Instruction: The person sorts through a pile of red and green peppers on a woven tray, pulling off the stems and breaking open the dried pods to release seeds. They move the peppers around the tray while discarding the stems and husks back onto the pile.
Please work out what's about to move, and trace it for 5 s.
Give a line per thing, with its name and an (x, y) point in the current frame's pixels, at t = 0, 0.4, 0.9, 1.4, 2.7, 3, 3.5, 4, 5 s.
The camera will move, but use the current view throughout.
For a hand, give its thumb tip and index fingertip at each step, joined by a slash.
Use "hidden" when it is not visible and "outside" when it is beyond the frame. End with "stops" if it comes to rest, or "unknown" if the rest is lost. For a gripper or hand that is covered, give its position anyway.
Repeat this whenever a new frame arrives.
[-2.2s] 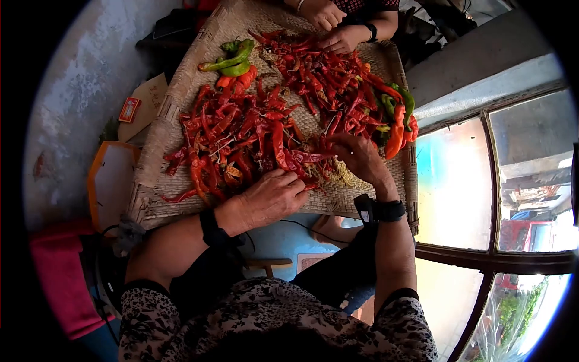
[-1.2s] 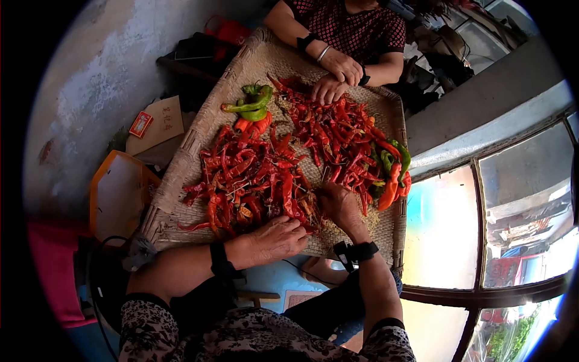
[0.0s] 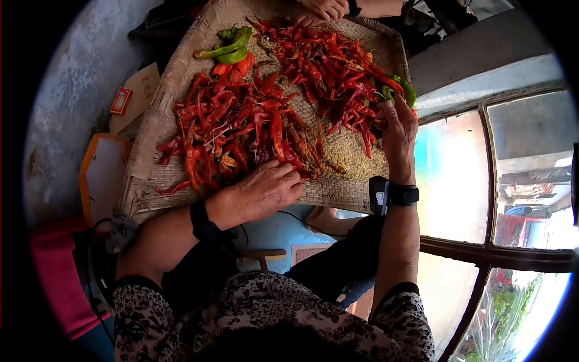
right hand: (387, 98)/(384, 93) (336, 161)/(337, 158) (330, 136)/(334, 135) (381, 98)/(371, 96) (320, 145)/(327, 140) (388, 89)/(372, 86) (304, 124)/(308, 116) (317, 103)/(318, 98) (327, 129)/(326, 128)

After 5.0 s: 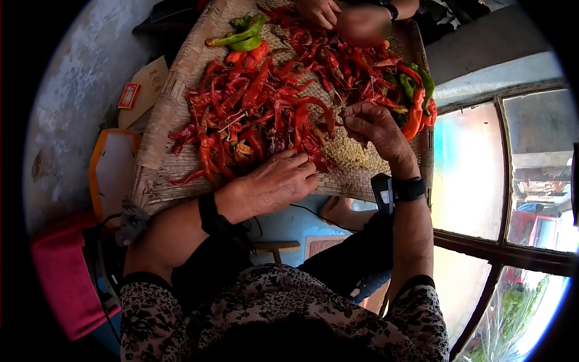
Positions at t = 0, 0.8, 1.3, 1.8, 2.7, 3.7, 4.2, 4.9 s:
right hand: (347, 117)/(345, 116) (361, 94)/(358, 96) (334, 118)/(339, 112) (325, 130)/(327, 119) (372, 85)/(366, 83) (335, 128)/(328, 108) (355, 125)/(348, 118) (345, 109)/(343, 95)

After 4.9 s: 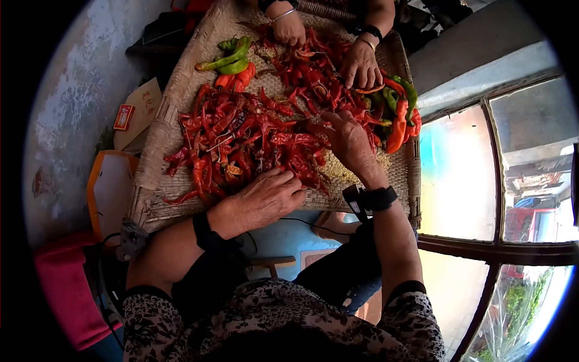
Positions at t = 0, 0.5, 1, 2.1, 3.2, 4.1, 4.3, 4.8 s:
right hand: (328, 126)/(326, 114) (382, 91)/(373, 88) (315, 138)/(314, 130) (350, 121)/(354, 109) (372, 112)/(367, 108) (377, 99)/(374, 92) (342, 122)/(343, 116) (321, 147)/(319, 140)

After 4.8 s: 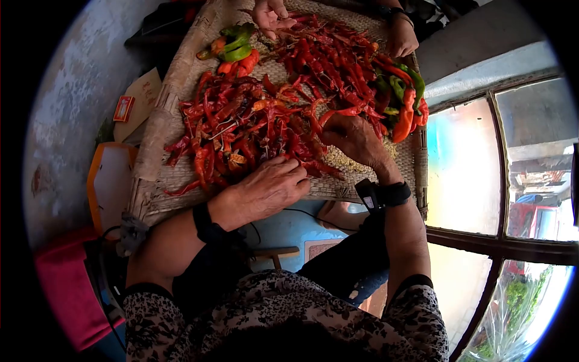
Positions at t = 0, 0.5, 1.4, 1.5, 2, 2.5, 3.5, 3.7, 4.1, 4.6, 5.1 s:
right hand: (327, 136)/(325, 128) (317, 116)/(321, 98) (341, 125)/(338, 114) (368, 95)/(364, 84) (339, 135)/(334, 124) (334, 121)/(338, 119) (368, 98)/(371, 90) (312, 133)/(317, 127) (309, 137)/(316, 132) (337, 114)/(340, 104) (314, 144)/(312, 135)

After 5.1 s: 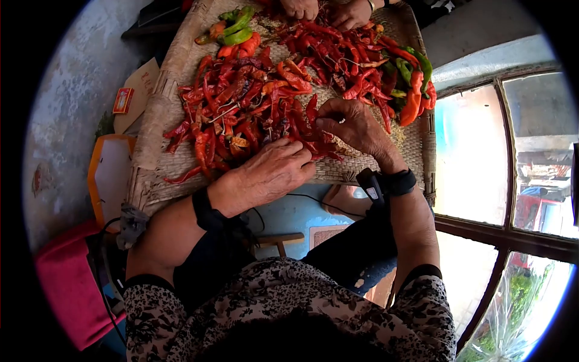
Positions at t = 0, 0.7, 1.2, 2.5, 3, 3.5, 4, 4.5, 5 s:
short red dried chili: hidden hidden hidden (312, 142) (371, 68) hidden hidden hidden hidden
right hand: (319, 126)/(317, 117) (322, 135)/(322, 127) (396, 72)/(384, 72) (316, 146)/(325, 140) (384, 68)/(373, 65) (299, 83)/(280, 43) (316, 118)/(309, 94) (335, 128)/(339, 94) (337, 133)/(334, 114)

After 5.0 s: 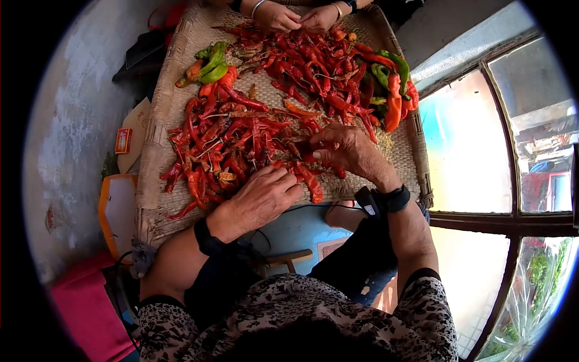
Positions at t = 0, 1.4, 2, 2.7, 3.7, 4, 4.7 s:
orange dried chili: (300, 110) (327, 102) (321, 147) (342, 147) stops
broad red dried chili: hidden hidden hidden hidden (335, 107) (355, 93) hidden
right hand: (316, 154)/(311, 135) (339, 99)/(335, 103) (300, 131)/(302, 123) (304, 126)/(305, 122) (335, 121)/(338, 120) (343, 106)/(342, 109) (344, 115)/(348, 117)

